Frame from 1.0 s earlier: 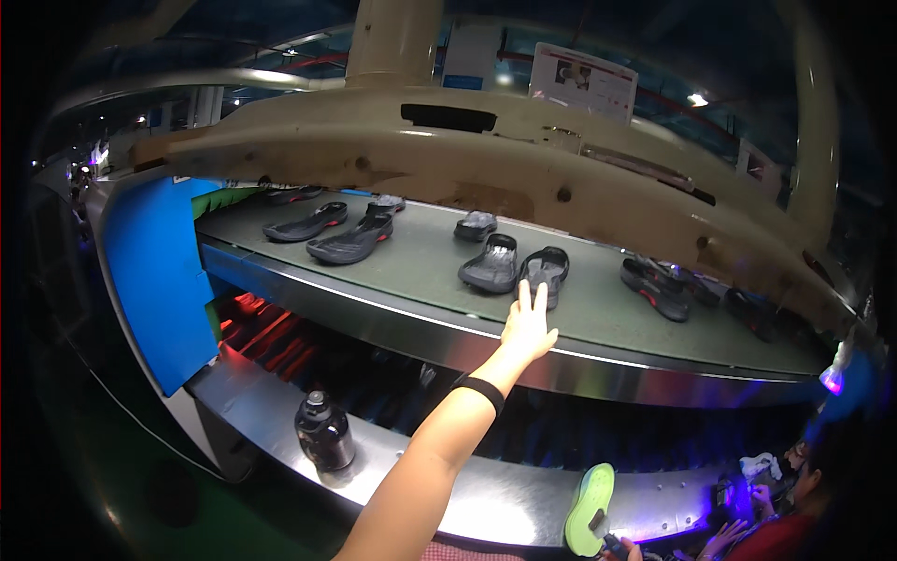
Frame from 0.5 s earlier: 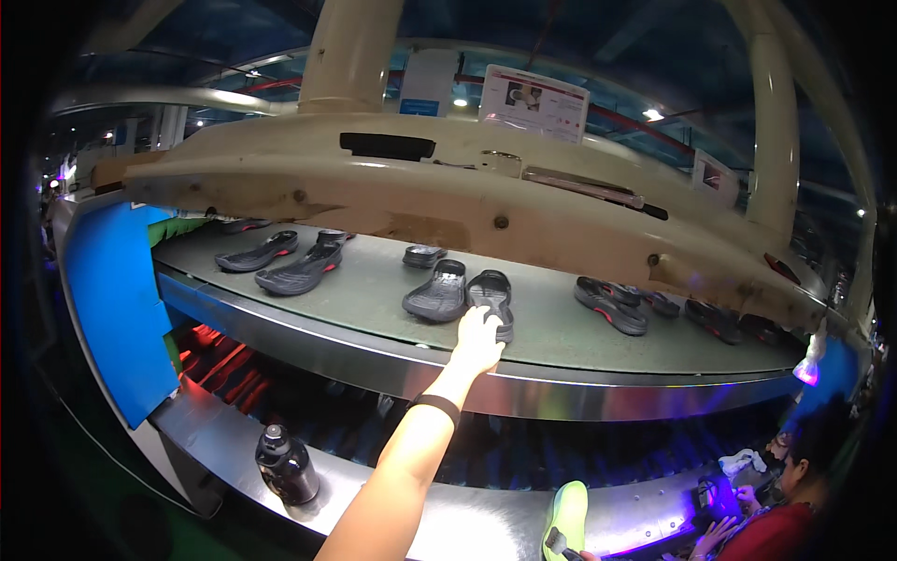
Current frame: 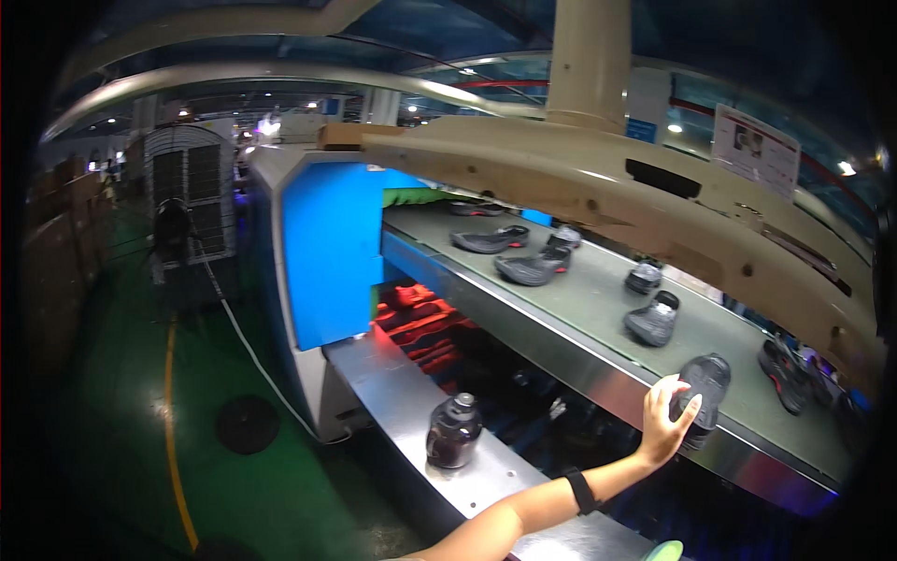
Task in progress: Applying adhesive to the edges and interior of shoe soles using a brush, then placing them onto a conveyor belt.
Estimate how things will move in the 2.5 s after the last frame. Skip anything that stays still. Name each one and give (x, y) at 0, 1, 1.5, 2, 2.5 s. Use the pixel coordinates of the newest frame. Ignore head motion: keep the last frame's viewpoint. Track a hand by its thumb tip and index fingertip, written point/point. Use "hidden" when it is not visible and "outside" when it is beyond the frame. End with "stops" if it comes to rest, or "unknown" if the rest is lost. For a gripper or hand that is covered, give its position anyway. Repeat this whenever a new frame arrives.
black shoe sole: (701, 398) (584, 534) outside outside outside
black-handled glue brush: hidden hidden outside outside (587, 552)
left hand: (699, 399)/(685, 385) (558, 552)/(574, 554) (509, 535)/outside (525, 533)/(568, 559) (525, 532)/(558, 549)

